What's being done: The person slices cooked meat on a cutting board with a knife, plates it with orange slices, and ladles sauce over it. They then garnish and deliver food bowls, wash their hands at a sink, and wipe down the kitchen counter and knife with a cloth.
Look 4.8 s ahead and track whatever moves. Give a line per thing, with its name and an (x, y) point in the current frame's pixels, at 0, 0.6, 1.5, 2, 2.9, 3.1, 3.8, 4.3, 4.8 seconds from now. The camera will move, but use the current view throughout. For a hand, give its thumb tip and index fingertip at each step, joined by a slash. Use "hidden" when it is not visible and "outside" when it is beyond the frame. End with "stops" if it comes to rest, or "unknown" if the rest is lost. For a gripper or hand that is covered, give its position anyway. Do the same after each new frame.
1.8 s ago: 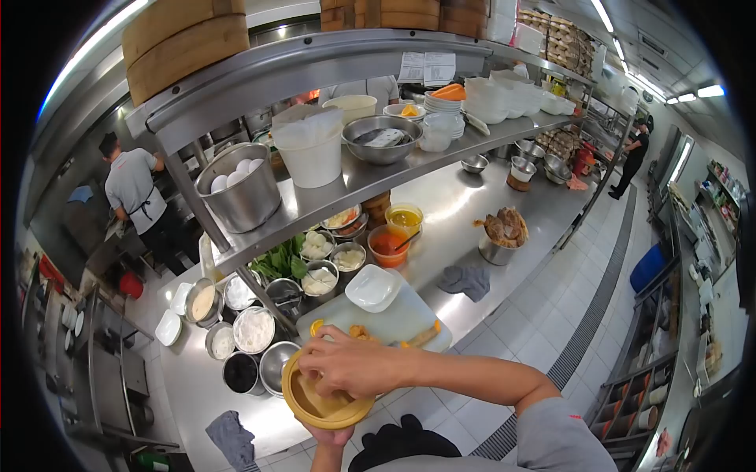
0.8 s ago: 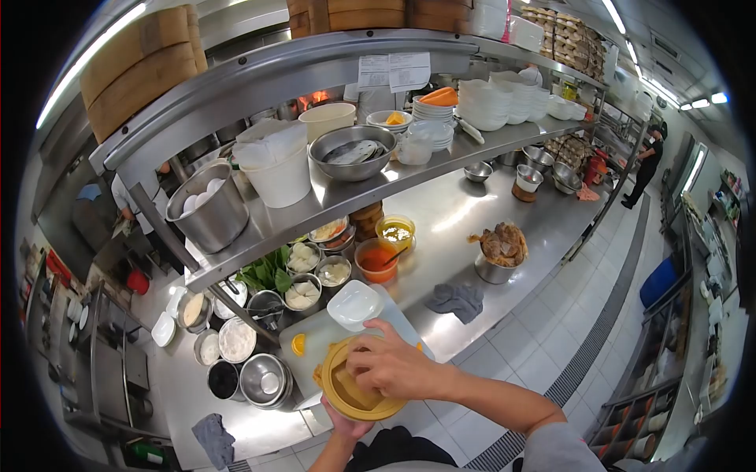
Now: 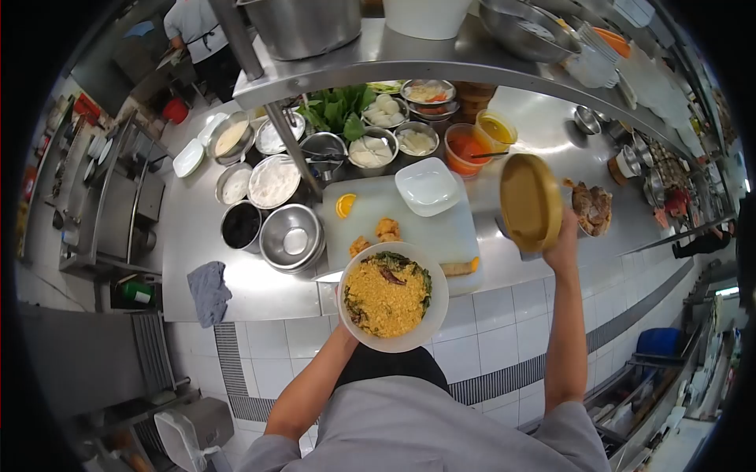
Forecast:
yellow plastic lid: (529, 203) (496, 217) (261, 303) (239, 277) stops
translucent tub of yellow crumbs: (392, 296) (249, 327) (199, 244) (204, 238) (187, 230) stops
yellow-handled knife: (450, 269) (450, 269) (450, 269) (450, 269) (458, 303) (532, 283) (483, 303) (460, 290) (447, 296)
fried meat piece: (387, 227) (387, 227) (387, 227) (387, 227) (387, 227) (387, 227) (389, 228) (413, 242) (404, 243)
left hand: (344, 272)/(383, 264) (226, 317)/(253, 296) (170, 240)/(184, 236) (184, 235)/(187, 229) (386, 244)/(378, 231) (413, 251)/(402, 233) (390, 231)/(382, 213) (419, 246)/(411, 237) (402, 246)/(402, 237)
right hand: (530, 219)/(528, 200) (515, 241)/(517, 238) (281, 297)/(288, 299) (257, 290)/(262, 283) (507, 311)/(506, 296) (550, 309)/(548, 313) (506, 333)/(511, 335) (483, 324)/(491, 327) (474, 331)/(481, 335)

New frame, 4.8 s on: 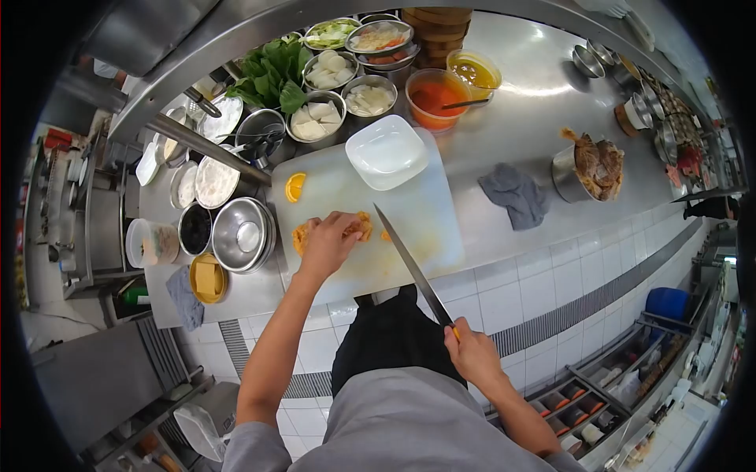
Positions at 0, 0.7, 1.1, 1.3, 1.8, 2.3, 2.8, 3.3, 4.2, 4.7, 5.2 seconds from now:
yellow-handled knife: (422, 280) (402, 272) (392, 259) (413, 273) (408, 272) (403, 271) (407, 262) (400, 256) (410, 276) (397, 265) (421, 281)
fried meat piece: (360, 225) (361, 226) (368, 222) (366, 224) (375, 214) (359, 212) stops
fried meat piece: (339, 243) (339, 243) (339, 243) (339, 243) (339, 243) (339, 243) (339, 243) (339, 243) (350, 240) (355, 238) (335, 254)
left hand: (357, 231)/(356, 220) (355, 230)/(354, 221) (351, 245)/(350, 234) (352, 242)/(351, 230) (365, 220)/(365, 212) (355, 225)/(353, 215) (353, 211)/(361, 207) (355, 213)/(358, 209) (348, 245)/(350, 242) (349, 242)/(352, 227) (401, 211)/(371, 191)
right hand: (447, 329)/(458, 331) (430, 313)/(443, 314) (419, 301)/(431, 301) (437, 320)/(448, 323) unknown

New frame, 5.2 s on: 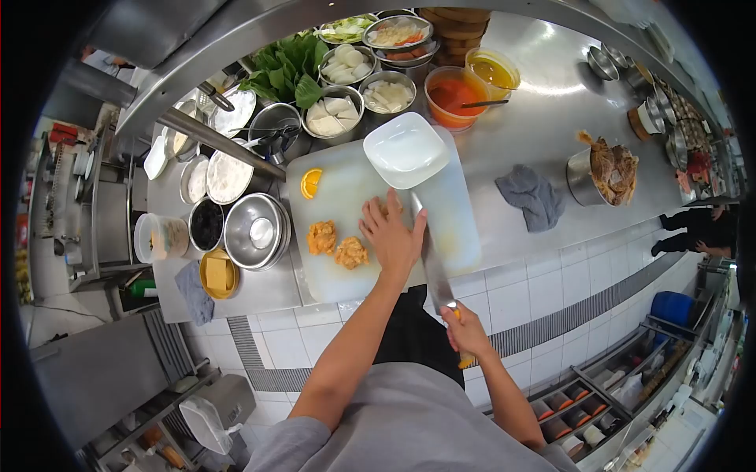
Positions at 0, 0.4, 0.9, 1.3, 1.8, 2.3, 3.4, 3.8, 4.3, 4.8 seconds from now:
yellow-handled knife: (437, 281) (429, 285) (470, 272) (427, 267) (424, 264) (396, 232) (416, 274) (408, 252) (432, 291) (458, 288)
fried meat piece: (383, 208) (383, 209) (416, 144) (407, 149) (407, 149) (407, 149) (407, 149) (407, 149) (407, 149) hidden
fried meat piece: (351, 253) (351, 253) (364, 242) (376, 233) (384, 228) (383, 224) (381, 224) (386, 220) (393, 227) (403, 150)
fried meat piece: (321, 237) (321, 237) (321, 237) (321, 237) (321, 237) (321, 237) (321, 237) (321, 237) (321, 237) (345, 235)
left hand: (419, 210)/(389, 190) (398, 212)/(390, 202) (408, 159)/(406, 148) (373, 242)/(373, 219) (379, 244)/(379, 228) (379, 239)/(379, 226) (378, 241)/(377, 234) (379, 237)/(380, 231) (386, 244)/(401, 212) (361, 201)/(360, 168)
right hand: (443, 306)/(445, 317) (436, 300)/(440, 305) (482, 308)/(488, 321) (451, 303)/(460, 305) (455, 305)/(467, 306) (422, 265)/(434, 265) (445, 323)/(456, 324) (432, 289)/(442, 290) (438, 322)/(443, 328) (471, 323)/(478, 330)

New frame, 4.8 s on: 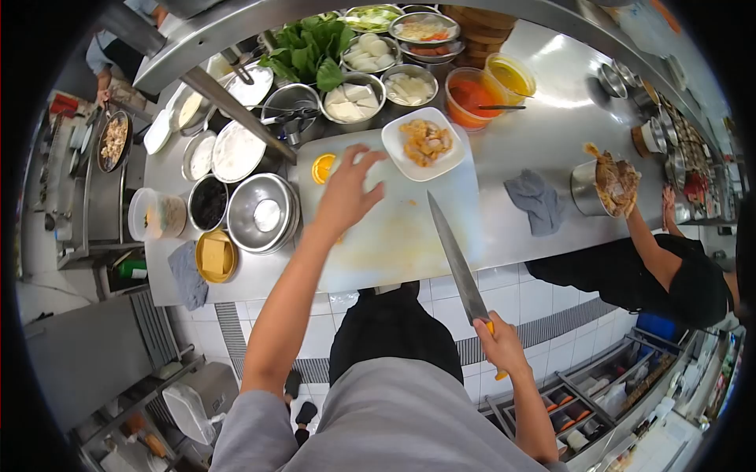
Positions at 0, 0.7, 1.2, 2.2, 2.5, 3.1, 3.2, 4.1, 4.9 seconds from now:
yellow-handled knife: (465, 283) (435, 267) (426, 249) (403, 244) (427, 248) (422, 239) (418, 232) (461, 278) (436, 255)
fried meat piece: (356, 224) (390, 224) (384, 220) (384, 219) (389, 218) (388, 217) (392, 215) (390, 219) (423, 143)
left hand: (379, 189)/(382, 156) (383, 224)/(386, 212) (372, 227)/(371, 216) (371, 242)/(370, 235) (376, 226)/(374, 215) (383, 238)/(368, 211) (379, 243)/(367, 214) (384, 251)/(397, 201) (435, 174)/(440, 153)
right hand: (477, 319)/(482, 326) (461, 312)/(473, 314) (449, 293)/(460, 295) (430, 283)/(443, 282) (449, 292)/(459, 294) (443, 276)/(454, 276) (442, 270)/(454, 270) (467, 314)/(473, 325) (440, 281)/(439, 292)

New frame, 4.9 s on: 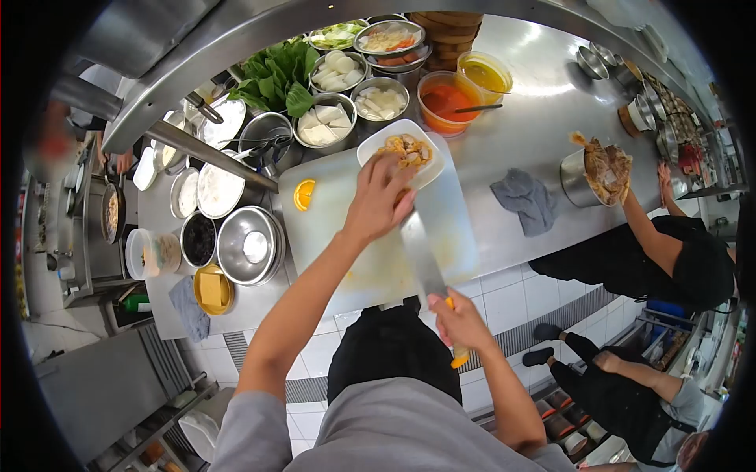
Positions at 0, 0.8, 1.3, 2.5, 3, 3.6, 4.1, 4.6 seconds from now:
yellow-handled knife: (426, 269) (430, 230) (414, 242) (399, 241) stops
orange slice: (304, 194) (304, 194) (304, 194) (321, 184) (404, 145) (400, 151) stops
metal sauce ladle: (477, 109) (477, 109) (477, 109) (477, 109) (477, 109) (477, 109) (477, 109) (452, 92)
left hand: (412, 190)/(413, 168) (351, 275)/(349, 263) (383, 208)/(384, 196) (318, 188)/(309, 180) (397, 147)/(389, 139) (392, 179)/(397, 169) (360, 151)/(353, 146) (364, 155)/(367, 165)
right hand: (429, 298)/(431, 308) (457, 256)/(473, 237) (440, 260)/(452, 239) (325, 186)/(327, 176) (414, 143)/(415, 133) (418, 167)/(410, 158) (485, 131)/(487, 130) (469, 78)/(469, 78)

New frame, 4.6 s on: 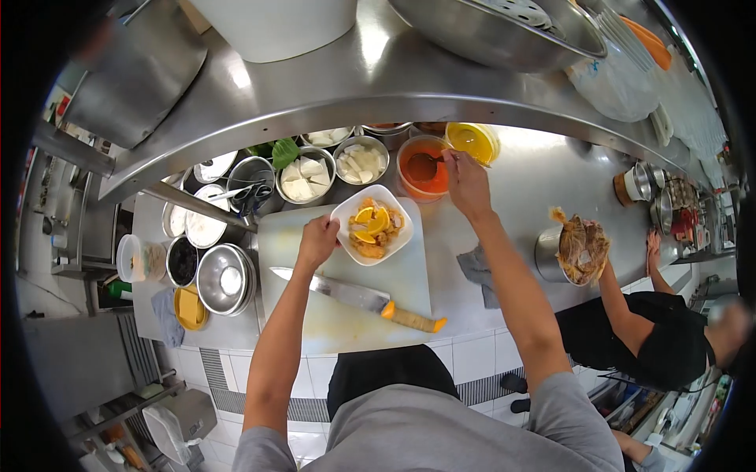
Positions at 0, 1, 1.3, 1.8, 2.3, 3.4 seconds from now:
white square bowl: (372, 224) (386, 211) (395, 200) (414, 202) (404, 194) (397, 191)
orange slice: (371, 221) (385, 207) (394, 198) (415, 201) (404, 200) (395, 192)
metal sauce ladle: (429, 164) (445, 158) (454, 148) (422, 163) (413, 174) (432, 174)
left hand: (337, 216)/(340, 224) (348, 209)/(354, 218) (356, 198)/(361, 209) (372, 194)/(377, 206) (362, 190)/(370, 202) (354, 191)/(363, 202)
right hand: (446, 154)/(448, 151) (478, 128)/(478, 135) (499, 121)/(496, 133) (479, 140)/(467, 142) (472, 161)/(462, 160) (475, 207)/(477, 194)

